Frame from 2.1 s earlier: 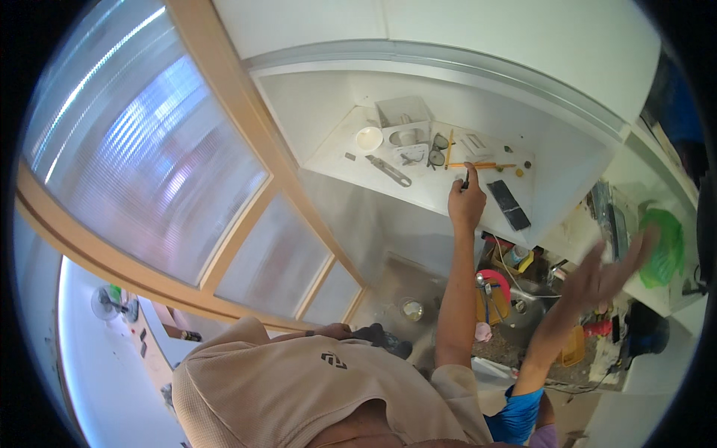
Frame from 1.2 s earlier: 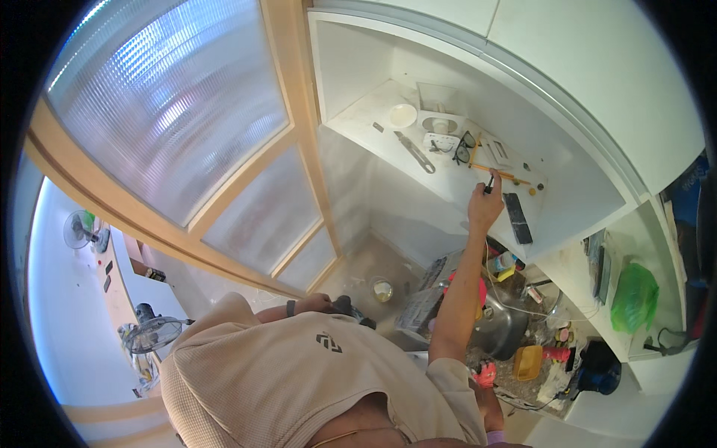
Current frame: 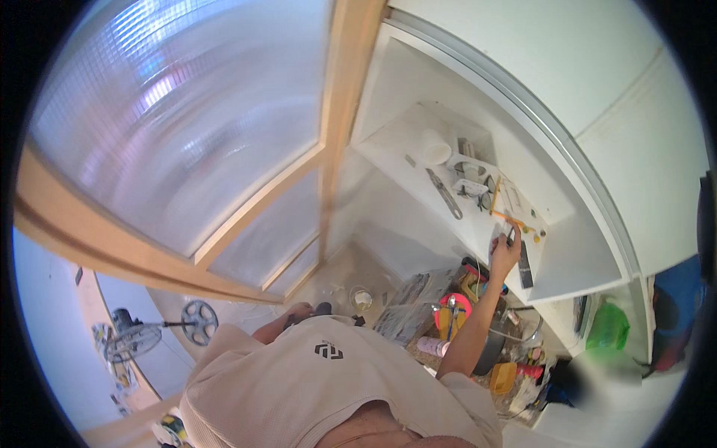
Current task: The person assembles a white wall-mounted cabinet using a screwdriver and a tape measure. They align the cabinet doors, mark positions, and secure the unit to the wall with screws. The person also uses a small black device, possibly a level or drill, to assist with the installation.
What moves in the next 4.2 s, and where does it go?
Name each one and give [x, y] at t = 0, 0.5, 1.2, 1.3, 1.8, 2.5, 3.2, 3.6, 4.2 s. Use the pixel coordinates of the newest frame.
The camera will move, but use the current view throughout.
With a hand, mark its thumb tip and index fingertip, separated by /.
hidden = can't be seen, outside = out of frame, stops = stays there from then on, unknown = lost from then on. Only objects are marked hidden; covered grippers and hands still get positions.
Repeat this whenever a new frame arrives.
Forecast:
black and grey stubby screwdriver: [510, 239] [511, 235] [511, 235] [512, 234] [515, 237] [522, 247] [514, 237] stops
black tape measure: [320, 310] [324, 298] [330, 273] [336, 268] [353, 259] [442, 327] [405, 284] [326, 298] [330, 304]
left hand: [318, 315]/[317, 312] [314, 305]/[313, 305] [341, 265]/[342, 270] [346, 260]/[348, 265] [371, 260]/[366, 257] [435, 357]/[468, 358] [409, 304]/[438, 280] [329, 311]/[331, 310] [328, 307]/[324, 306]

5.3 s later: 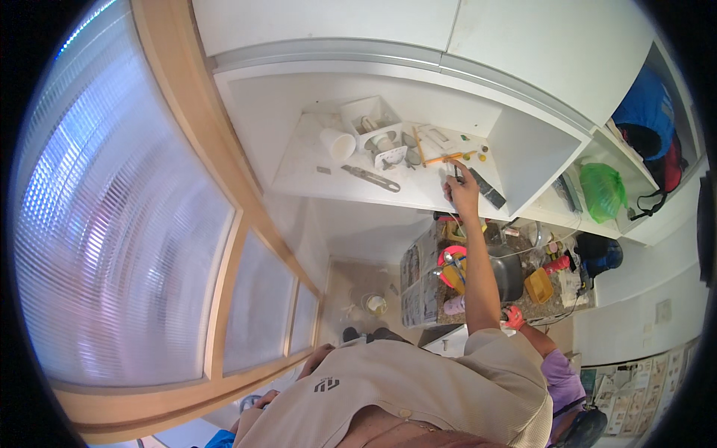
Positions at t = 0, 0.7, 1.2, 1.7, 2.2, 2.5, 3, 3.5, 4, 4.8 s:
black and grey stubby screwdriver: [459, 177] [452, 175] [457, 177] [458, 177] [460, 175] [504, 180] [511, 103] [524, 97] [528, 101] [542, 120]
black tape measure: hidden hidden hidden hidden hidden hidden [376, 208] [455, 104] [454, 100] [432, 126]
white cabinet door with aluminium handle: [551, 50] [551, 50] [551, 50] [551, 50] [551, 50] [551, 50] [556, 42] [558, 42] [560, 40] [579, 76]
right hand: [448, 177]/[449, 161] [444, 177]/[444, 160] [448, 176]/[448, 161] [449, 176]/[450, 159] [450, 175]/[451, 159] [491, 162]/[506, 149] [501, 94]/[504, 83] [508, 89]/[512, 84] [513, 93]/[514, 87] [525, 118]/[529, 111]

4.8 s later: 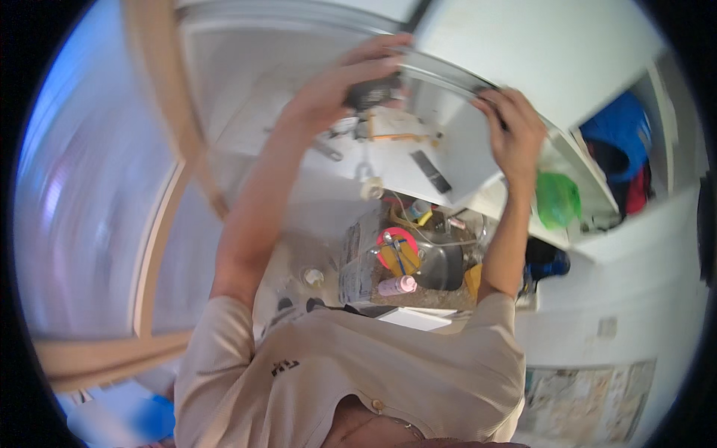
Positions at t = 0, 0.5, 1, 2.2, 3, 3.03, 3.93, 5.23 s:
black and grey stubby screwdriver: [494, 104] [491, 111] [488, 119] [545, 249] [538, 370] [528, 381] [554, 323] [510, 243]
black tape measure: [372, 92] [348, 80] [377, 83] [500, 237] [505, 207] [504, 206] [509, 208] [381, 119]
white cabinet door with aluminium handle: [532, 50] [527, 80] [532, 78] [595, 209] [615, 207] [614, 206] [615, 209] [539, 105]
left hand: [380, 56]/[401, 45] [360, 49]/[381, 42] [398, 43]/[405, 65] [504, 247]/[562, 207] [522, 253]/[566, 230] [524, 255]/[567, 231] [529, 259]/[569, 237] [416, 129]/[437, 103]
right hand: [475, 100]/[481, 93] [467, 105]/[473, 101] [471, 111]/[480, 102] [537, 224]/[563, 215] [481, 362]/[536, 387] [475, 366]/[531, 394] [520, 292]/[571, 324] [498, 226]/[509, 225]

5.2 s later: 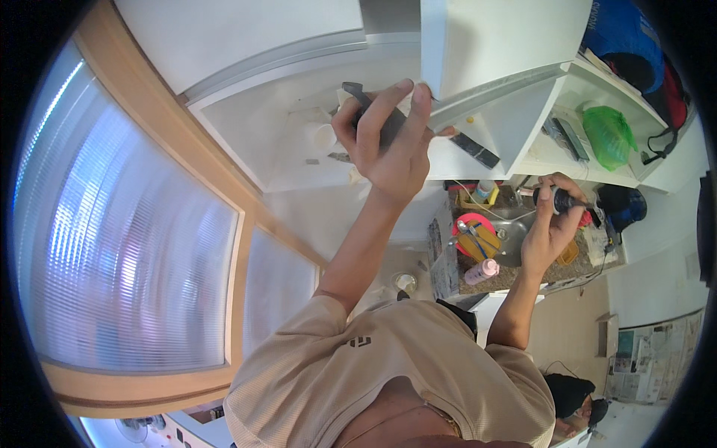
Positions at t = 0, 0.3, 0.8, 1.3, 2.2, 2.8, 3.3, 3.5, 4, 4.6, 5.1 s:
black and grey stubby screwdriver: [560, 202] [523, 166] [484, 100] [447, 63] [439, 56] [440, 50] [437, 53] [465, 111] [457, 170] [459, 150] [457, 152]
black tape measure: [381, 123] [347, 101] [335, 66] [338, 63] [333, 58] [332, 56] [326, 60] [336, 106] [385, 267] [318, 173] [313, 161]
white cabinet door with aluminium handle: [504, 45] [482, 32] [474, 4] outside outside outside outside outside stops
left hand: [421, 118]/[419, 89] [377, 93]/[372, 63] [373, 66]/[355, 35] [380, 51]/[340, 32] [377, 51]/[359, 43] [374, 48]/[363, 44] [374, 55]/[352, 39] [368, 88]/[353, 74] [398, 273]/[395, 273] [334, 174]/[319, 156] [329, 160]/[316, 144]
right hand: [543, 186]/[554, 182] [503, 152]/[512, 141] [468, 85]/[468, 60] [426, 54]/[427, 38] [419, 48]/[423, 36] [412, 42]/[423, 39] [412, 43]/[420, 34] [439, 96]/[443, 83] [446, 160]/[446, 155] [444, 143]/[444, 147] [445, 145]/[445, 147]

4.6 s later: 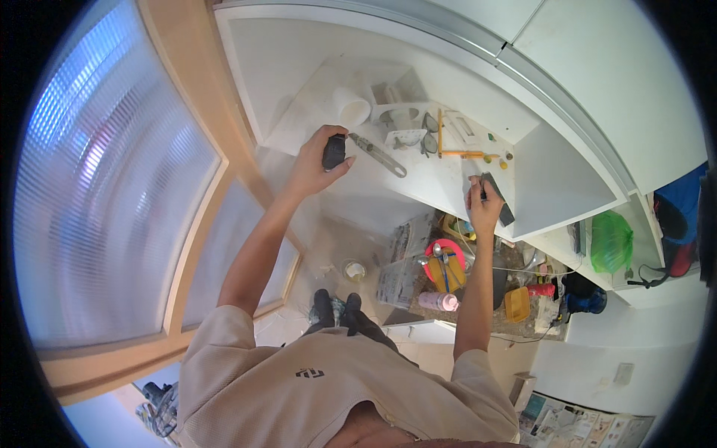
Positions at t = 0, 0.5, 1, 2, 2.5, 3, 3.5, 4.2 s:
black tape measure: [334, 151] [334, 133] [336, 136] [337, 134] stops
left hand: [351, 160]/[344, 132] [352, 140]/[346, 116] [352, 143]/[346, 120] [353, 139]/[346, 117] [353, 139]/[346, 117] [353, 138]/[346, 116] [354, 139]/[346, 117] [348, 137]/[342, 115]

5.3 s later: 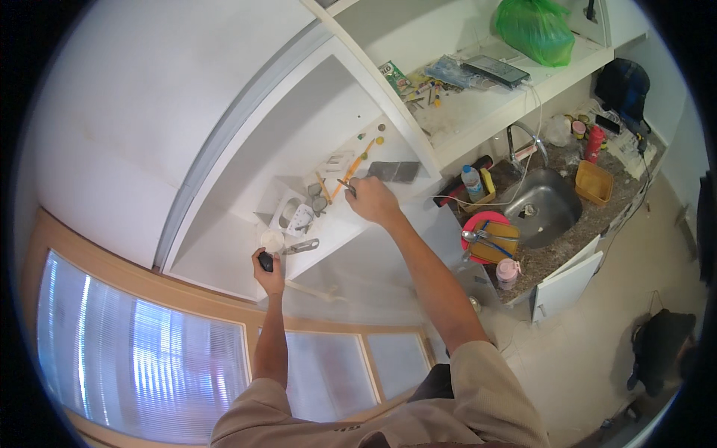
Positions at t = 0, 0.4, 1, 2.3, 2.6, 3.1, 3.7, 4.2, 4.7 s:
black and grey stubby screwdriver: [352, 189] [345, 189] [349, 185] [378, 168] stops
black tape measure: [266, 261] [263, 260] [265, 257] [277, 251] stops
right hand: [348, 193]/[355, 193] [346, 193]/[353, 192] [349, 190]/[355, 190] [365, 173]/[375, 180] stops

